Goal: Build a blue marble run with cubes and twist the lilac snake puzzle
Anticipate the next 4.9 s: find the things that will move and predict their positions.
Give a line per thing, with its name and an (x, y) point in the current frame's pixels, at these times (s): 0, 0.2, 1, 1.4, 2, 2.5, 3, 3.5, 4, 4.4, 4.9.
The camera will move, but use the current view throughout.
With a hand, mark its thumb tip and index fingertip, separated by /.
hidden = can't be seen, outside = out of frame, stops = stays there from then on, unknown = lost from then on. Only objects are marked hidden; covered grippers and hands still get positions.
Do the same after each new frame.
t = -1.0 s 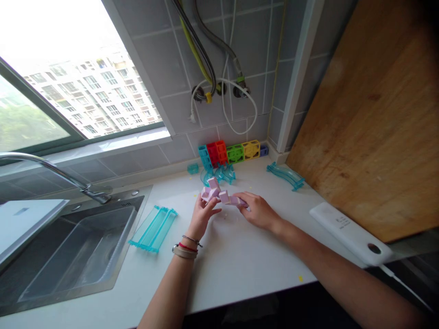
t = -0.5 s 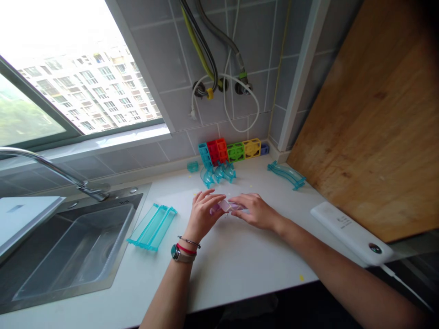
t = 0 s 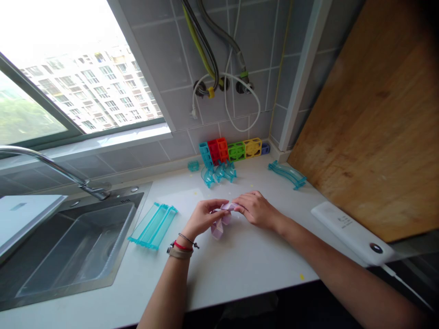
lilac snake puzzle: (224, 216) (224, 219) (225, 213) (225, 222) (225, 219) (225, 190) (227, 193) (230, 195) (236, 208) (230, 199) (229, 200)
left hand: (229, 213)/(229, 205) (227, 214)/(229, 208) (221, 202)/(229, 204) (225, 213)/(230, 216) (226, 212)/(233, 220) (225, 202)/(228, 198) (223, 197)/(229, 197) (225, 199)/(223, 192) (226, 200)/(230, 199) (222, 196)/(230, 200) (223, 197)/(227, 199)
right hand: (234, 209)/(232, 207) (234, 210)/(232, 208) (235, 205)/(231, 197) (234, 212)/(232, 208) (241, 206)/(234, 207) (236, 204)/(236, 200) (236, 206)/(236, 204) (233, 211)/(231, 205) (231, 202)/(225, 208) stops

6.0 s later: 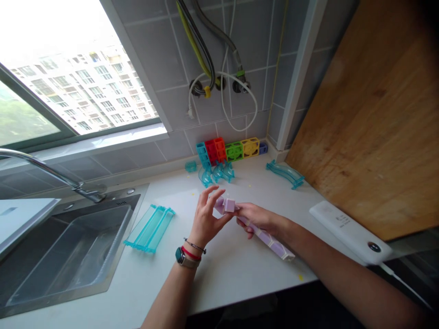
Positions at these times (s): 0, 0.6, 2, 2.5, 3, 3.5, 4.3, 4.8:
lilac snake puzzle: (244, 220) (241, 214) (244, 230) (245, 231) (244, 232) (262, 225) (246, 237) (251, 232)
left hand: (231, 212)/(226, 191) (231, 212)/(227, 198) (223, 219)/(222, 210) (215, 210)/(222, 202) (224, 203)/(226, 199) (228, 215)/(232, 204) (221, 199)/(229, 207) (223, 204)/(226, 204)
right hand: (229, 211)/(230, 214) (229, 205)/(227, 209) (229, 228)/(230, 227) (230, 218)/(227, 227) (227, 209)/(228, 220) (232, 213)/(235, 227) (226, 213)/(230, 221) (230, 208)/(231, 212)

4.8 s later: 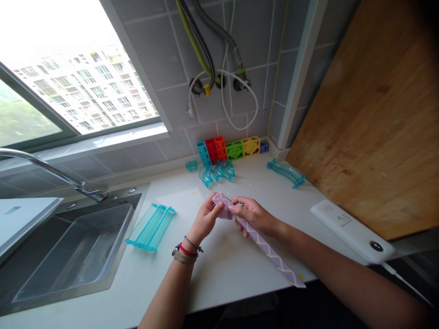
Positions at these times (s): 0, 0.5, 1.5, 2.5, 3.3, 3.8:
lilac snake puzzle: (251, 231) (256, 235) (261, 236) (263, 234) (258, 243) (248, 234)
left hand: (223, 203)/(227, 203) (229, 209)/(232, 203) (228, 207)/(225, 217) (219, 202)/(223, 199) (218, 200)/(228, 202) (211, 200)/(225, 198)
right hand: (230, 207)/(231, 211) (232, 210)/(233, 216) (231, 209)/(230, 216) (233, 203)/(231, 216) (229, 215)/(219, 220) (231, 213)/(232, 233)

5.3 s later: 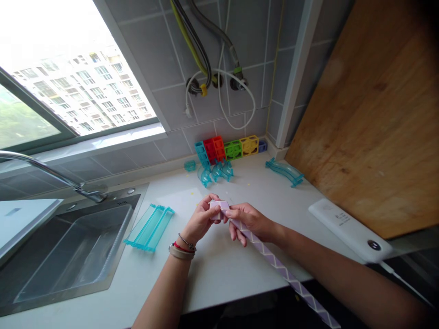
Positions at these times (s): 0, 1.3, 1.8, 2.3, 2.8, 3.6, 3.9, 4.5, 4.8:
lilac snake puzzle: (262, 249) (274, 257) (274, 260) (270, 258) (265, 257) (277, 257) (259, 257) (241, 263) (235, 263)
left hand: (220, 207)/(218, 203) (223, 207)/(217, 212) (212, 199)/(212, 219) (210, 194)/(218, 197) (221, 204)/(219, 202) (222, 201)/(220, 208) (223, 201)/(226, 197) (229, 208)/(227, 210) (237, 214)/(232, 215)
right hand: (227, 212)/(225, 223) (226, 220)/(226, 221) (224, 233)/(224, 231) (225, 215)/(226, 219) (225, 209)/(221, 217) (226, 213)/(223, 223) (228, 205)/(225, 210) (228, 207)/(230, 206) (229, 205)/(241, 212)

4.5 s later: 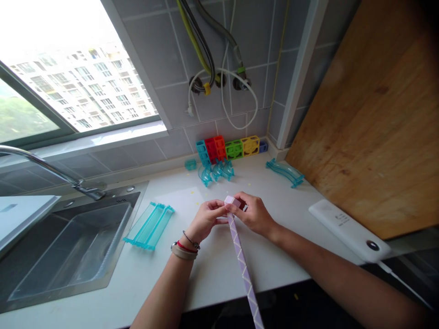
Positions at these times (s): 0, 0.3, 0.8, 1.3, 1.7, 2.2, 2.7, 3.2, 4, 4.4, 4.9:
lilac snake puzzle: (241, 261) (236, 262) (238, 262) (238, 255) (236, 257) (227, 262) (216, 266) (213, 268) (216, 268) (205, 267) (209, 267)
left hand: (230, 206)/(228, 209) (238, 213)/(232, 214) (245, 221)/(238, 221) (236, 209)/(241, 215) (236, 206)/(239, 212) (233, 207)/(233, 211) (233, 207)/(234, 210) (231, 205)/(232, 209) (232, 208)/(233, 210) (229, 208)/(235, 215) (225, 199)/(233, 216)
right hand: (229, 206)/(231, 205) (231, 204)/(242, 212) (232, 207)/(249, 215) (234, 194)/(236, 203) (234, 194)/(235, 200) (233, 197)/(233, 202) (234, 195)/(238, 206) (232, 198)/(232, 202) (233, 200)/(235, 205) (235, 197)/(232, 204) (233, 200)/(230, 205)

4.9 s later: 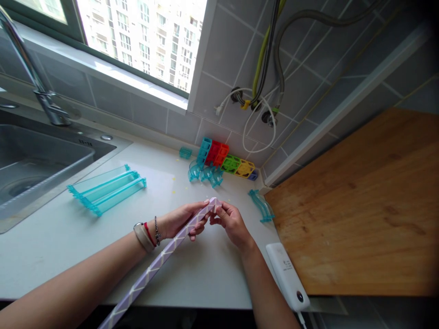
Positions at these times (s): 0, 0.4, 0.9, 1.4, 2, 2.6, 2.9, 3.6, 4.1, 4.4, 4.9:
lilac snake puzzle: (160, 261) (152, 259) (152, 260) (156, 269) (168, 269) (160, 270) (162, 272) (171, 268) (176, 266) (175, 265) (172, 255)
left hand: (210, 202)/(209, 221) (209, 203)/(206, 221) (210, 202)/(207, 220) (219, 218)/(210, 233) (218, 216)/(213, 225) (217, 218)/(213, 227) (218, 234)/(212, 240) (218, 218)/(219, 235) (215, 213)/(220, 230) (217, 211)/(219, 230) (219, 214)/(213, 232)
right hand: (218, 207)/(210, 210) (213, 209)/(212, 202) (217, 208)/(215, 198) (217, 203)/(212, 214) (215, 204)/(214, 225) (215, 204)/(215, 219) (214, 211)/(221, 228) (218, 208)/(217, 226) (225, 206)/(214, 216) (222, 207)/(214, 218) (215, 203)/(220, 224)

